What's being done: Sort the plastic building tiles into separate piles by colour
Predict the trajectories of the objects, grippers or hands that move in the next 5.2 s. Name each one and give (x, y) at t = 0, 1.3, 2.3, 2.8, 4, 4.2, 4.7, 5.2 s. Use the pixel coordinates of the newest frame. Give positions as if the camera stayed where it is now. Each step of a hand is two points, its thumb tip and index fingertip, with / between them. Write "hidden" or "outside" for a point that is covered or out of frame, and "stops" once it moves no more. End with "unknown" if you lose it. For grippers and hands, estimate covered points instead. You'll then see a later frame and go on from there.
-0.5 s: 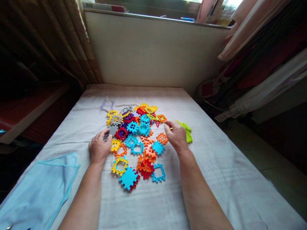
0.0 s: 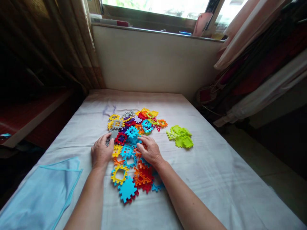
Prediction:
small lime green tile: hidden (151, 140) (178, 132) hidden hidden hidden hidden hidden
right hand: (139, 143)/(137, 138) (156, 145)/(152, 142) (175, 133)/(177, 129) (158, 135)/(158, 133) (188, 130)/(187, 128) (175, 130)/(174, 127) (140, 147)/(137, 146) (146, 145)/(140, 142)

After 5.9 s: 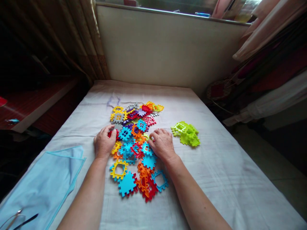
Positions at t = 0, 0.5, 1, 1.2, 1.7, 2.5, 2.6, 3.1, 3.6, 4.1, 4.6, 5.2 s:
small lime green tile: (147, 137) (147, 137) (182, 127) (189, 129) hidden hidden hidden hidden hidden hidden hidden hidden
right hand: (149, 140)/(149, 138) (150, 139)/(150, 139) (184, 127)/(185, 128) (191, 127)/(192, 129) (157, 127)/(156, 124) (139, 137)/(140, 138) (137, 133)/(136, 132) (144, 132)/(143, 129) (139, 134)/(139, 132) (141, 132)/(139, 130) (135, 134)/(134, 131) (138, 133)/(139, 132)

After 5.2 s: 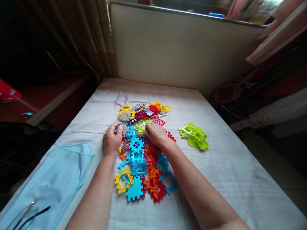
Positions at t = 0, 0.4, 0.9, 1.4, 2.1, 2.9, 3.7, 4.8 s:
lime green openwork tile: (141, 128) (162, 130) (202, 129) hidden hidden hidden hidden hidden
lime green openwork tile: (145, 121) (145, 121) (145, 121) (145, 121) (144, 122) (191, 122) hidden hidden
lime green triangular tile: hidden (139, 124) (139, 124) (139, 124) (139, 124) (139, 124) (139, 124) (201, 138)
right hand: (146, 133)/(147, 131) (168, 128)/(166, 128) (204, 126)/(203, 126) (196, 123)/(193, 122) (148, 123)/(147, 122) (189, 126)/(189, 126) (152, 129)/(149, 127) (203, 136)/(202, 137)

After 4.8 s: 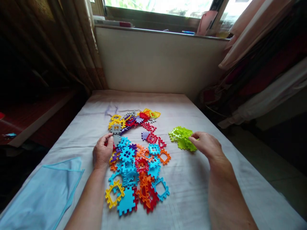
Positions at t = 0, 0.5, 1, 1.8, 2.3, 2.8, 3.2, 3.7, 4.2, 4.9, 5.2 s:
lime green cut-out tile: (155, 115) (155, 115) (155, 115) (155, 115) (153, 116) (190, 134) hidden hidden hidden hidden hidden
pile of lime green tiles: (183, 138) (183, 138) (183, 138) (183, 138) (183, 138) (183, 138) (181, 139) (180, 123) (181, 111) (183, 114) (183, 114)
light blue square frame tile: (161, 189) (161, 189) (161, 189) (161, 189) (161, 189) (161, 189) (161, 189) (161, 189) (161, 189) (162, 189) (162, 183)
left hand: (111, 138)/(112, 135) (107, 137)/(108, 134) (105, 137)/(104, 133) (108, 137)/(108, 133) stops
right hand: (190, 138)/(190, 139) (142, 130)/(141, 126) (117, 131)/(121, 126) (156, 130)/(155, 128) (153, 118)/(153, 118) (189, 134)/(188, 134) (176, 143)/(180, 132) (173, 127)/(174, 123) (174, 113)/(176, 110) (155, 184)/(151, 156) (142, 203)/(137, 170)

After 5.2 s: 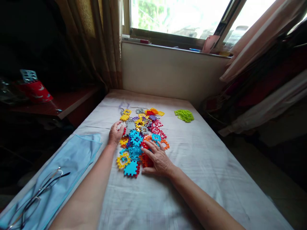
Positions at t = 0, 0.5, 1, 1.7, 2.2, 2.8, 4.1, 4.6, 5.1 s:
light blue square frame tile: (159, 161) (160, 154) (162, 153) (180, 140) (180, 134) (183, 131) stops
small light blue tile: hidden (164, 132) (164, 132) (164, 132) (164, 132) (164, 132) (180, 133) (183, 132) (183, 132)
heap of mixed-colour tiles: (140, 141) (142, 136) (144, 133) stops
left hand: (124, 125)/(122, 122) (141, 166)/(137, 144) (126, 139)/(124, 132) (117, 128)/(115, 125) (120, 128)/(118, 126) stops
right hand: (142, 171)/(142, 148) (164, 141)/(162, 136) (164, 151)/(165, 151) (175, 142)/(181, 137) (177, 137)/(181, 133) (169, 136)/(166, 131) (173, 139)/(167, 133) (162, 138)/(160, 135) (167, 132)/(165, 132)

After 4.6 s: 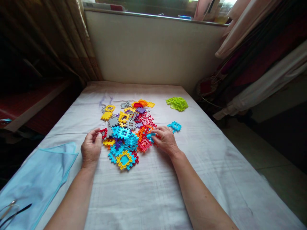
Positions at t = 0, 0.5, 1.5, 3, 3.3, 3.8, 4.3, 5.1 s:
light blue window tile: (152, 135) (151, 133) (169, 125) (169, 125) (169, 125) (169, 125) (169, 125) hidden
solid light blue square tile: hidden hidden (151, 138) (179, 127) (179, 126) (179, 126) (179, 126) hidden
light blue cut-out tile: (131, 142) (131, 142) (131, 142) (131, 142) (131, 142) (131, 142) (131, 141) (176, 124)
right hand: (153, 136)/(150, 133) (157, 129)/(155, 128) (156, 138)/(156, 135) (181, 127)/(185, 127) (178, 126)/(178, 125) (136, 144)/(135, 136) (135, 146)/(134, 142) (179, 123)/(183, 124)

